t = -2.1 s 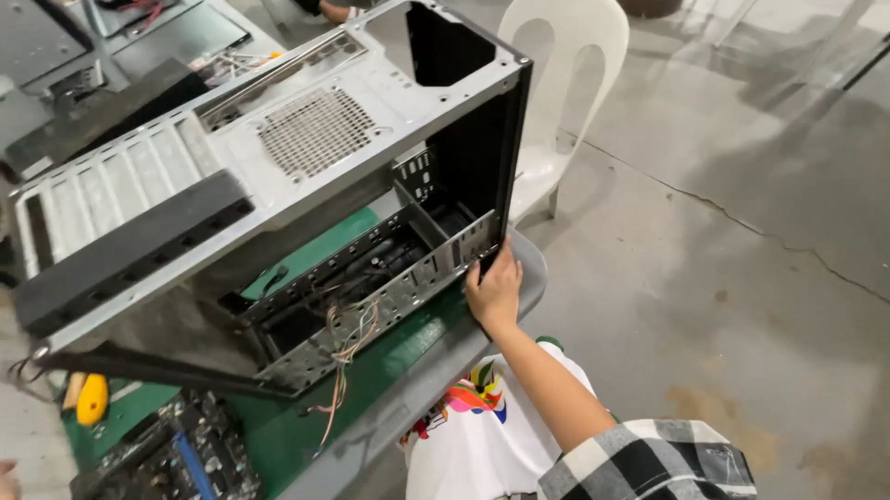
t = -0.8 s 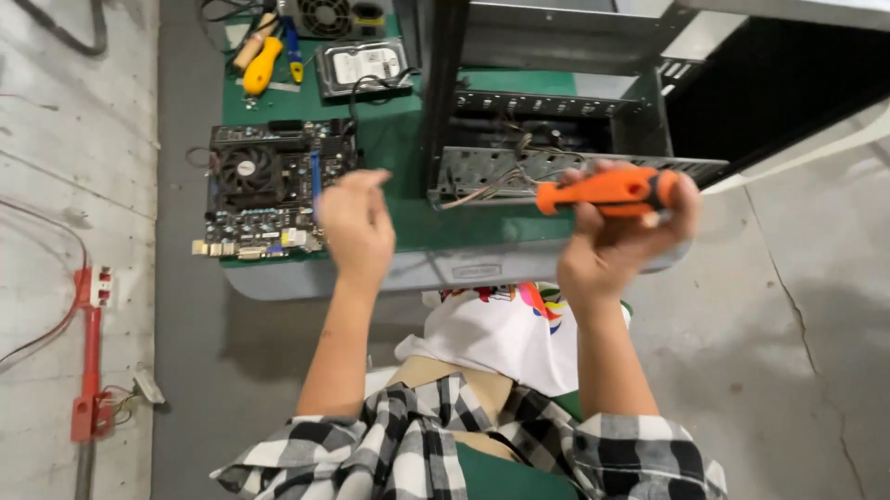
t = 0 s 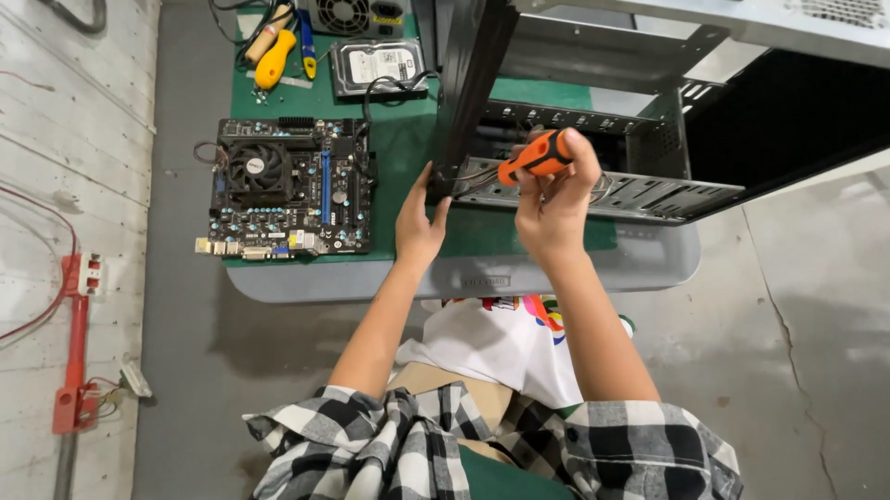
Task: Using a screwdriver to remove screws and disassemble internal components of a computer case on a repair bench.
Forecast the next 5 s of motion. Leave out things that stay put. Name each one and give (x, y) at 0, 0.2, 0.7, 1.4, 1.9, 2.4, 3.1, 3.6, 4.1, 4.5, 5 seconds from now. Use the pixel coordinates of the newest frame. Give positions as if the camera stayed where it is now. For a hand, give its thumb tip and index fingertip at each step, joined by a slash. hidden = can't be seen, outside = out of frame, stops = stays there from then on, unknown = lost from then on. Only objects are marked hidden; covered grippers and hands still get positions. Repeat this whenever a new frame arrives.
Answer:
orange and black screwdriver: (520, 165) (521, 163) (522, 164) (511, 152) (509, 146) (487, 153) (492, 149) (523, 152) (524, 151) (504, 151) (490, 151)
right hand: (524, 169)/(574, 133) (529, 164)/(581, 125) (529, 163)/(578, 124) (521, 160)/(545, 117) (518, 155)/(541, 114) (543, 121)/(507, 136) (556, 98)/(494, 121) (589, 110)/(554, 114) (591, 125)/(562, 113) (536, 134)/(535, 100) (506, 134)/(513, 100)

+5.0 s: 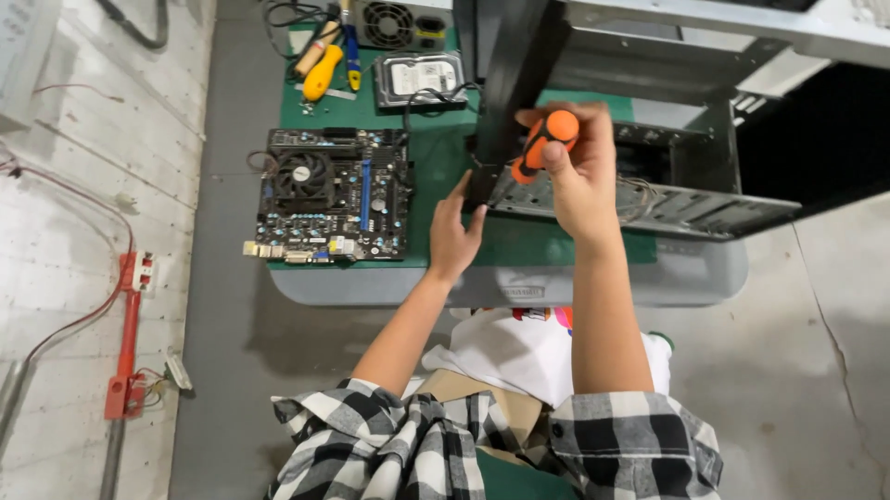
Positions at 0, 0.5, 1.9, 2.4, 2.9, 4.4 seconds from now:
orange and black screwdriver: (533, 160) (556, 160) (572, 127) (557, 140) (563, 157) (552, 143)
left hand: (485, 207)/(469, 172) (393, 118)/(388, 112) (355, 63)/(336, 54) (483, 230)/(486, 214) (482, 213)/(487, 200) (482, 205)/(487, 201)
right hand: (549, 143)/(557, 109) (579, 124)/(600, 108) (620, 112)/(617, 76) (607, 111)/(574, 87) (615, 128)/(585, 111) (539, 122)/(589, 109)

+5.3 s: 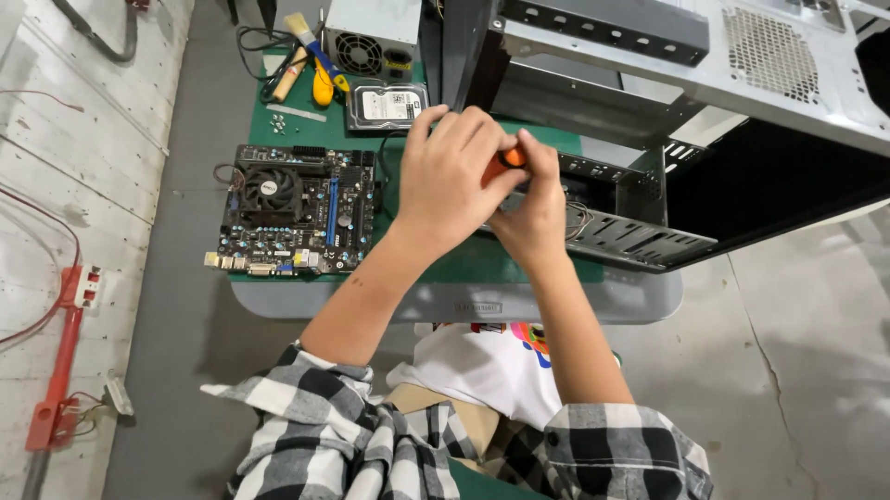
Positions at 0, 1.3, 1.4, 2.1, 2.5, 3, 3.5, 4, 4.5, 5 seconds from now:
orange and black screwdriver: (501, 165) (490, 180) (490, 187) (483, 191) (509, 162) (518, 165) (595, 210) (609, 261) (578, 250) (541, 241)
left hand: (521, 172)/(508, 143) (499, 195)/(499, 139) (510, 200)/(507, 139) (514, 203)/(502, 147) (521, 177)/(509, 130) (426, 230)/(430, 216) (453, 221)/(452, 214) (438, 225)/(446, 227) (448, 246)/(444, 220) (445, 258)/(444, 240)
right hand: (470, 187)/(525, 130) (484, 211)/(491, 161) (472, 215)/(486, 173) (471, 205)/(492, 164) (492, 176)/(509, 142) (515, 152)/(549, 126) (607, 203)/(656, 176) (629, 259)/(684, 238) (599, 252)/(653, 239) (547, 241)/(594, 223)

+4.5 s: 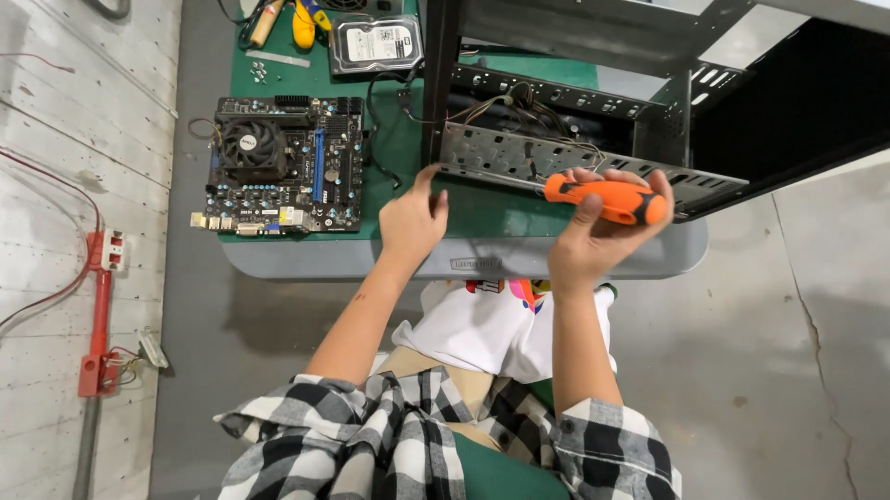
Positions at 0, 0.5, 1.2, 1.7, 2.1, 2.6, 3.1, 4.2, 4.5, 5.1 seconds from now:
orange and black screwdriver: (573, 193) (533, 184) (523, 184) (506, 153) (525, 163) (563, 216) (574, 237) (590, 222) (558, 191) (549, 169)
left hand: (442, 196)/(436, 167) (440, 209)/(439, 190) (437, 209)/(434, 192) (437, 208)/(436, 192) (440, 184)/(446, 171) (439, 175)/(438, 174) (435, 168)/(432, 168) (443, 182)/(442, 171) (443, 178)/(442, 170) (456, 189)/(442, 169)
right hand: (596, 194)/(661, 176) (538, 183)/(593, 160) (521, 186)/(577, 159) (489, 155)/(533, 106) (509, 171)/(566, 125) (556, 224)/(625, 189) (569, 244)/(630, 214) (598, 228)/(668, 205) (564, 191)/(623, 171) (564, 165)/(613, 144)

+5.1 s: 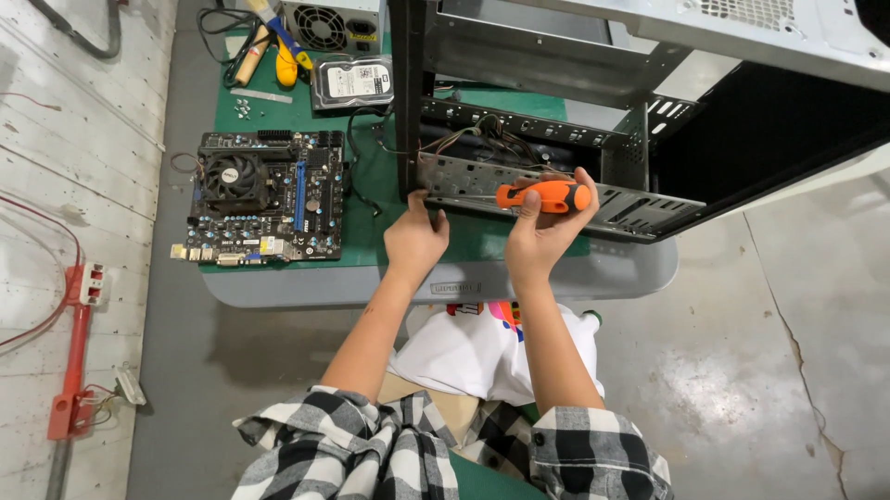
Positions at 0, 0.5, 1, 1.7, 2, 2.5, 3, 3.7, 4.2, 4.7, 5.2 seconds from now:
orange and black screwdriver: (523, 196) (521, 195) (527, 190) (561, 232) (572, 243) (547, 284) (539, 285) (526, 270) (526, 271) (530, 276) (532, 279)
left hand: (438, 216)/(424, 197) (434, 219)/(417, 197) (442, 223)/(418, 198) (451, 212)/(439, 193) (423, 212)/(418, 195) (426, 200)/(423, 190) (425, 199)/(424, 193) (419, 203)/(434, 194) (413, 197)/(424, 194) (251, 116)/(247, 117) (242, 108)/(248, 114)
right hand: (536, 192)/(580, 172) (540, 192)/(587, 173) (549, 184)/(589, 168) (580, 231)/(636, 220) (594, 245)/(644, 236) (582, 282)/(596, 284) (573, 280)/(587, 279) (544, 269)/(589, 266) (543, 269)/(588, 265) (549, 273)/(591, 264) (550, 274)/(593, 266)

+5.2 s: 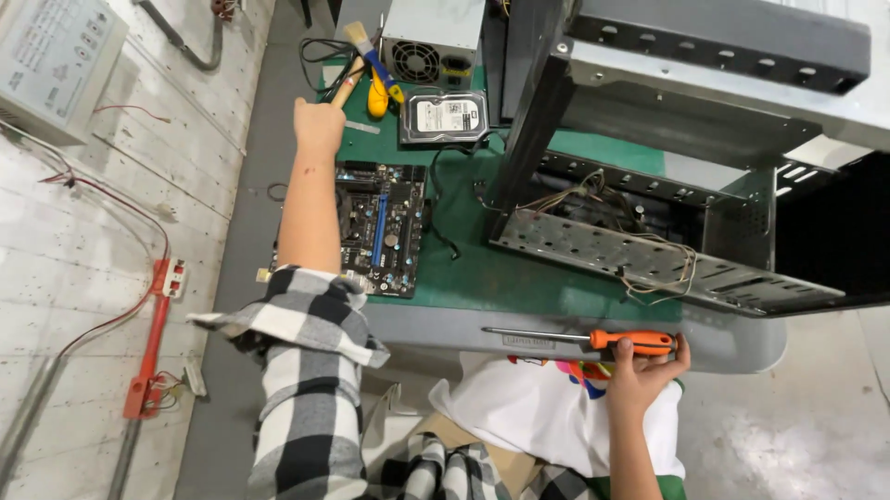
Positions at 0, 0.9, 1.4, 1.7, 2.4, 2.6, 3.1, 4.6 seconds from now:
orange and black screwdriver: (608, 340) (608, 369) (609, 382) (612, 382) (816, 373) (782, 318) (739, 299) (796, 256)
left hand: (326, 133)/(331, 138) (554, 353)/(556, 336) (547, 354)/(556, 345) (556, 359)/(562, 349) (619, 311)/(620, 300) (596, 278)/(608, 272) (602, 270)/(584, 287) (589, 274)/(590, 275)
right hand: (631, 340)/(680, 336) (631, 373)/(671, 386) (652, 393)/(663, 386) (653, 389)/(658, 384) (831, 377)/outside (784, 321)/outside (732, 292)/(834, 280) (880, 256)/(822, 238)

